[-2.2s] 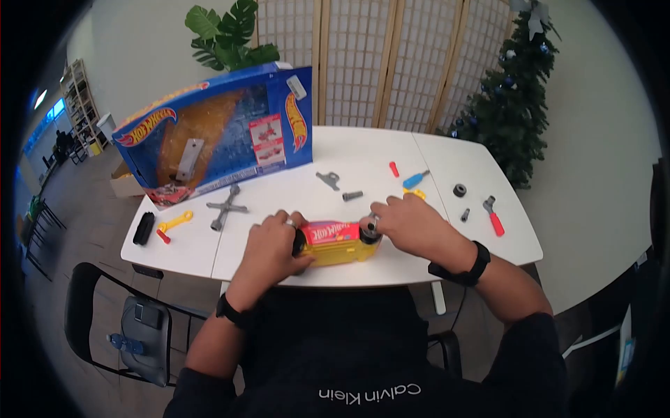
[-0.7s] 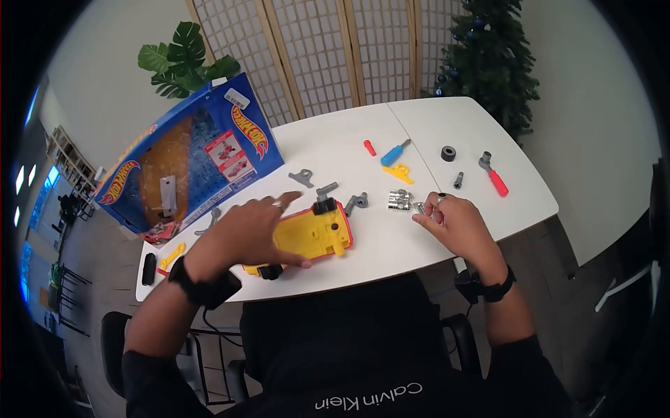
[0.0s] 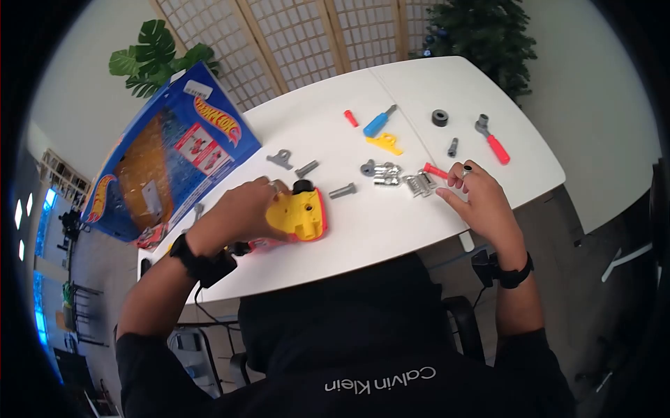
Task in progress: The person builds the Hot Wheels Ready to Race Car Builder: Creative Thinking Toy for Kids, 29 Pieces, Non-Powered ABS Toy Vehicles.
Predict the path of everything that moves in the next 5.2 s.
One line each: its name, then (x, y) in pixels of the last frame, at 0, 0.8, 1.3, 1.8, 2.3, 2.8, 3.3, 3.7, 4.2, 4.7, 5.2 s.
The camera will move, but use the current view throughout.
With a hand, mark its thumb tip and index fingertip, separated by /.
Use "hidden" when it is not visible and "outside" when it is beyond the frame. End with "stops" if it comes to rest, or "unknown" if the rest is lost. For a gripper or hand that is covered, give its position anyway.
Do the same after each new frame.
red and yellow toy car: (285, 219) (273, 216) (240, 210) (242, 256) (256, 272) (275, 257) (295, 302) (285, 306) (291, 305) (285, 304) (282, 305)
black wheel with gray hub: (440, 118) (436, 110) (352, 236) (335, 215) (331, 220) (276, 242) (239, 258) (251, 260) (251, 262) (251, 262) (244, 264)
left hand: (287, 239)/(286, 192) (282, 242)/(300, 173) (251, 234)/(243, 147) (235, 231)/(239, 190) (221, 238)/(242, 238) (248, 248)/(241, 238) (282, 288)/(261, 227) (290, 303)/(256, 231) (298, 300)/(257, 236) (230, 266)/(250, 239) (230, 272)/(243, 241)
right hand: (440, 191)/(455, 184) (434, 118)/(430, 102) (354, 253)/(341, 224) (334, 225)/(331, 198) (334, 230)/(333, 209) (288, 261)/(269, 230) (259, 273)/(226, 252) (269, 279)/(253, 263) (266, 273)/(249, 245) (246, 284)/(243, 251) (250, 283)/(232, 258)

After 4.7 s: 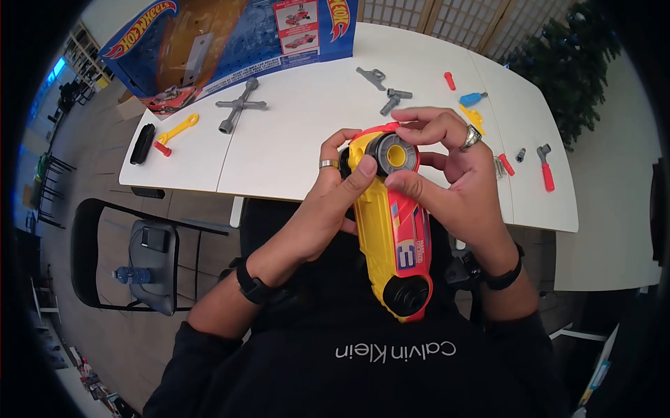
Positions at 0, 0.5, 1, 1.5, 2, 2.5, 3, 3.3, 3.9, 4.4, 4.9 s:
red and yellow toy car: (394, 223) (389, 223) (379, 202) (397, 165) (393, 153) (389, 151) (381, 151) (383, 157) (376, 159) (381, 164) (372, 166)
black wheel with gray hub: (394, 156) (376, 154) (355, 155) (349, 154) (338, 144) (340, 151) (339, 147) (340, 148) (342, 148) (340, 152) (336, 160)
gray toy bolt: (389, 106) (389, 106) (389, 106) (389, 106) (389, 106) (392, 108) (344, 112) (334, 134) (336, 140) hidden hidden
left hand: (368, 148)/(356, 133) (362, 156)/(349, 132) (351, 163)/(329, 135) (329, 167)/(342, 123) (325, 156)/(336, 127) (327, 169)/(338, 131) (338, 177)/(340, 123) stops
right hand: (386, 179)/(400, 138) (382, 180)/(370, 140) (387, 253)/(399, 163) (439, 187)/(402, 118) (422, 92)/(409, 82) (402, 108)/(394, 101) (367, 119)/(347, 99) (351, 142)/(348, 125) (362, 140)/(366, 122) (342, 143)/(359, 125) (341, 144)/(342, 131)

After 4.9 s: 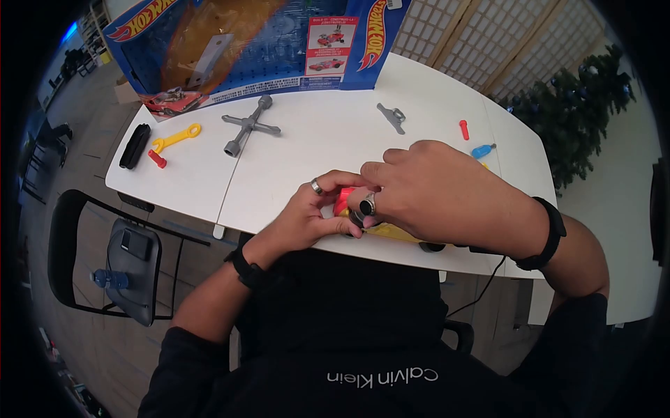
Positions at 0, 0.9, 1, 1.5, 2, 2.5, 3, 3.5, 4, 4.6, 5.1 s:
red and yellow toy car: (396, 229) (397, 230) (399, 231) (395, 230) (380, 228) (436, 210) (357, 106) (380, 116) (353, 120) (346, 154) (348, 165)
black wheel with gray hub: (359, 216) (364, 214) (365, 217) (362, 217) (358, 216) (348, 209) (297, 190) (332, 230) (386, 198) (400, 212) (413, 205)
gray toy bolt: hidden hidden hidden hidden hidden hidden hidden (341, 237) (398, 199) (410, 210) (426, 200)
yellow plastic bracket: (486, 176) (486, 176) (486, 176) (486, 176) (486, 176) (486, 176) (486, 176) (485, 173) (496, 169) (479, 208) (417, 249)
left hand: (359, 234)/(367, 181) (363, 233)/(373, 184) (364, 235)/(372, 186) (362, 229)/(369, 184) (361, 226)/(364, 179) (356, 221)/(360, 182) (257, 131)/(276, 99) (316, 175)/(336, 140) (342, 186)/(346, 155) (360, 218)/(348, 171) (372, 213)/(363, 172)
right hand: (377, 211)/(378, 195) (377, 226)/(392, 203) (379, 218)/(392, 202) (388, 212)/(393, 201) (392, 215)/(391, 205) (387, 221)/(388, 206) (539, 157)/(551, 167) (486, 176)/(493, 166) (497, 183)/(503, 170) (478, 209)/(478, 208) (409, 254)/(422, 244)

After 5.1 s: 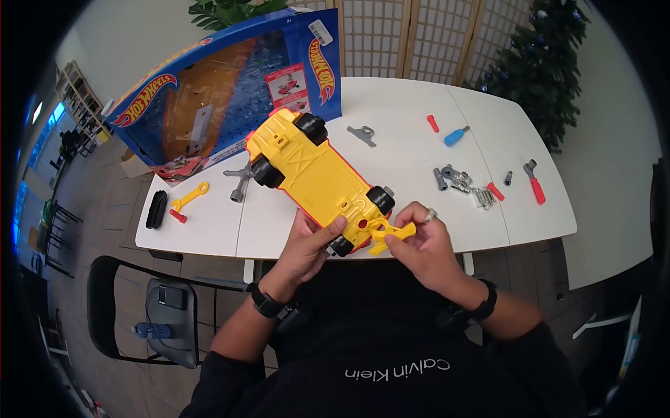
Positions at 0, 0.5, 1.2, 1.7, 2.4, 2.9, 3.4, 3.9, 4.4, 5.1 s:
black wheel with gray hub: (380, 200) (383, 206) (378, 215) (371, 208) (372, 208) (368, 203) stops
gray toy bolt: (388, 192) (393, 200) (387, 209) (379, 203) hidden hidden hidden hidden hidden hidden
gray wide-headed screw: (447, 171) (447, 171) (447, 171) (448, 171) (396, 214) (360, 229) (360, 227) (358, 224) stops
yellow plastic bracket: (388, 234) (363, 241) (354, 245) (352, 237) (357, 235) (352, 246) stops
left hand: (343, 214)/(334, 186) (347, 220)/(342, 195) (350, 228)/(347, 204) (346, 222)/(341, 197) (348, 222)/(339, 194) (346, 222)/(334, 192) (346, 220)/(335, 193) (339, 213)/(331, 192) stops
right hand: (383, 240)/(392, 228) (372, 252)/(366, 243) (372, 265)/(354, 252) (458, 174)/(455, 162) (401, 212)/(399, 202) (362, 227)/(362, 219) (371, 232)/(372, 225) (362, 234)/(371, 224) (375, 231)/(363, 213) (369, 231)/(356, 220)

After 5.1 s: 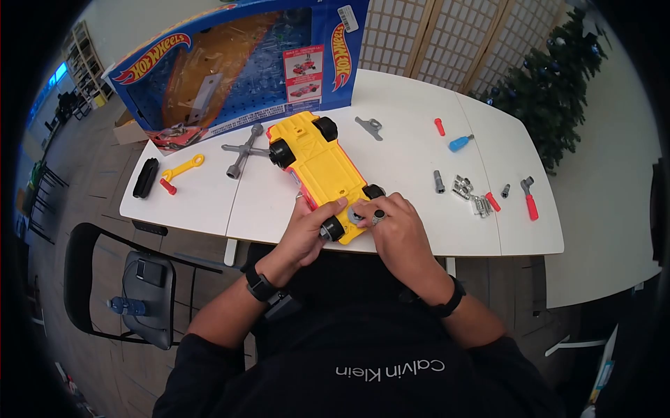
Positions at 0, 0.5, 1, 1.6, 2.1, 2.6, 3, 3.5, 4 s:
red and yellow toy car: (320, 175) (320, 172) (317, 160) (344, 157) (355, 188) (354, 190) (351, 191) (377, 194) (367, 194)
gray toy bolt: (439, 182) (439, 182) (439, 182) (439, 182) (439, 182) (439, 182) (439, 182) (439, 182) (444, 169)
chrome engine block with two holes: (463, 187) (463, 187) (463, 187) (463, 187) (464, 188) (468, 170) (391, 191) stops
left hand: (342, 198)/(336, 180) (342, 201)/(330, 179) (336, 200)/(327, 178) (311, 209)/(299, 135) (328, 221)/(341, 172) (328, 220)/(342, 177) (340, 221)/(350, 179) (359, 215)/(355, 159) (389, 208)/(383, 167)
right hand: (372, 223)/(360, 210) (373, 226)/(356, 207) (365, 220)/(370, 192) (434, 213)/(447, 164) (475, 201)/(484, 174) (468, 182)/(476, 163) (397, 207)/(395, 176) (477, 182)/(484, 174) (451, 177)/(452, 171)

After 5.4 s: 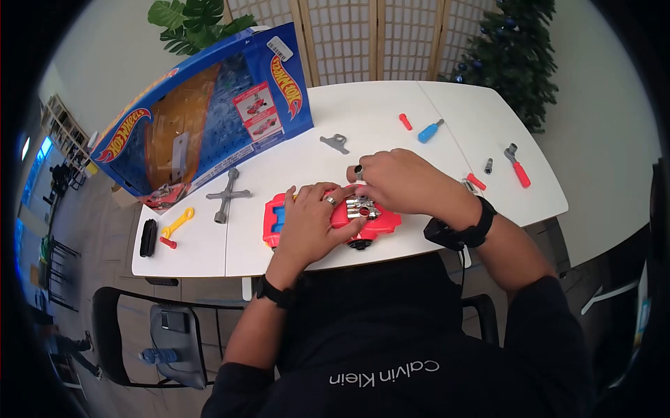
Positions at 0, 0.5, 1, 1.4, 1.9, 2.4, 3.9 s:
gray toy bolt: (488, 165) (488, 165) (488, 165) (488, 165) (488, 165) (490, 158) (368, 210)
right hand: (366, 191)/(369, 181) (363, 193)/(369, 190) (363, 197)/(366, 190) (355, 218)/(367, 201) (421, 149)/(436, 152) (491, 155)/(496, 153) (375, 204)/(376, 200)

